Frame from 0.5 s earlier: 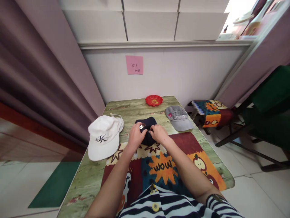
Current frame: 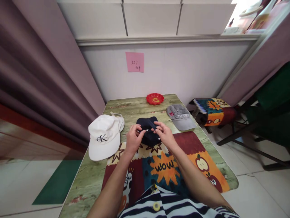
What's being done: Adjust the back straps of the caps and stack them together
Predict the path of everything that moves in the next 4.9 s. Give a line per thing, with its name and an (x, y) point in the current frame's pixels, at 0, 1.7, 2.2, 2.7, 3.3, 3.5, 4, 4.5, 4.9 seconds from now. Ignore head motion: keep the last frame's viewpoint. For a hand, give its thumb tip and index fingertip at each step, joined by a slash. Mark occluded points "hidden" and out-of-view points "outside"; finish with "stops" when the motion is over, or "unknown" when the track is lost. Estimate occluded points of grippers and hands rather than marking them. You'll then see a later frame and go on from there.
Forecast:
left hand: (144, 130)/(141, 131) (144, 130)/(142, 132) (138, 128)/(136, 130) (140, 129)/(138, 130) stops
right hand: (156, 130)/(154, 123) (147, 128)/(146, 132) (157, 117)/(152, 118) (151, 120)/(150, 124) (146, 128)/(146, 132) (146, 128)/(145, 132) (145, 130)/(145, 134) (147, 130)/(146, 129) (147, 130)/(146, 131)

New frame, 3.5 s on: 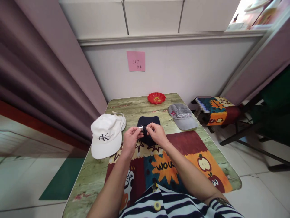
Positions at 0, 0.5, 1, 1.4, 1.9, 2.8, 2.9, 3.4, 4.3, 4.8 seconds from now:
left hand: (142, 128)/(140, 130) (143, 129)/(141, 130) (143, 128)/(141, 129) (142, 129)/(141, 128) (143, 130)/(141, 130) (138, 129)/(135, 130) (137, 129)/(135, 130) (136, 129)/(134, 130) (137, 131)/(135, 131) (138, 133)/(140, 128)
right hand: (147, 128)/(147, 131) (146, 129)/(146, 133) (148, 129)/(147, 128) (148, 129)/(147, 130) (147, 130)/(145, 127) (147, 135)/(144, 125) (150, 137)/(146, 125) (157, 129)/(154, 127) (143, 132)/(145, 133) (144, 132)/(145, 134)

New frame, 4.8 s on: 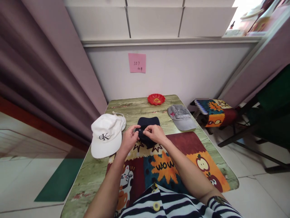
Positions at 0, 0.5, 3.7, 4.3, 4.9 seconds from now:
navy baseball cap: (149, 130) (149, 132) (148, 155) (136, 156) (170, 119)
left hand: (139, 133)/(140, 128) (141, 135)/(141, 134) unknown
right hand: (144, 132)/(145, 134) (150, 136)/(151, 133) (164, 139)/(156, 135) (159, 160)/(151, 162) (182, 121)/(180, 119)

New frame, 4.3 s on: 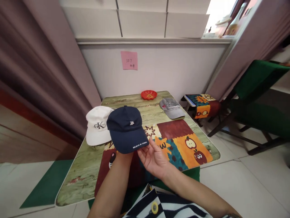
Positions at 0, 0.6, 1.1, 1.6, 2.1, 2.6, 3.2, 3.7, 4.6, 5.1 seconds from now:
navy baseball cap: (127, 128) (157, 103) (172, 105) stops
white CK baseball cap: (98, 125) (98, 125) (98, 125) (98, 125) (98, 125) (98, 125) (98, 125) (98, 125) (102, 124) (123, 119)
right hand: (149, 137)/(142, 139) (169, 106)/(167, 105) (180, 110)/(180, 109) (180, 113)/(180, 115) (179, 113)/(181, 114) (177, 115)/(180, 116) (159, 115)/(159, 118) (151, 117)/(152, 120) (150, 118)/(150, 121) (149, 118)/(142, 120)

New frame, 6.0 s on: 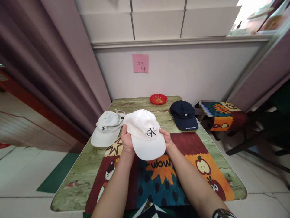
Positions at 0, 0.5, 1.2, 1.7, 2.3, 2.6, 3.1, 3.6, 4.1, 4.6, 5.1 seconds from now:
white CK baseball cap: (146, 133) (148, 137) (151, 120) (148, 127) stops
left hand: (125, 125)/(135, 118) (129, 125)/(138, 119) (145, 107)/(145, 106) (137, 125)/(138, 123) (139, 127)/(139, 128) (143, 128)/(141, 125) (147, 129)/(144, 128) (148, 127)/(143, 127) (142, 125)/(140, 124) stops
right hand: (158, 130)/(153, 128) (164, 125)/(157, 123) (160, 124)/(160, 119) (164, 122)/(163, 118) (147, 131)/(149, 129) (152, 125)/(148, 124) (148, 126)/(145, 126) (147, 126)/(147, 126) (155, 122)/(153, 122) (153, 124)/(152, 127) (150, 124)/(150, 125)

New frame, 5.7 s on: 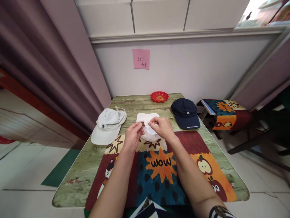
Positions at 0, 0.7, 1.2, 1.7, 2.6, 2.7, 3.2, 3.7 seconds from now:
right hand: (150, 123)/(150, 126) (150, 124)/(150, 126) (149, 125)/(149, 126) (151, 129)/(150, 124) (149, 127)/(147, 127) (149, 128)/(147, 126) (158, 119)/(156, 120) (144, 128)/(145, 121)

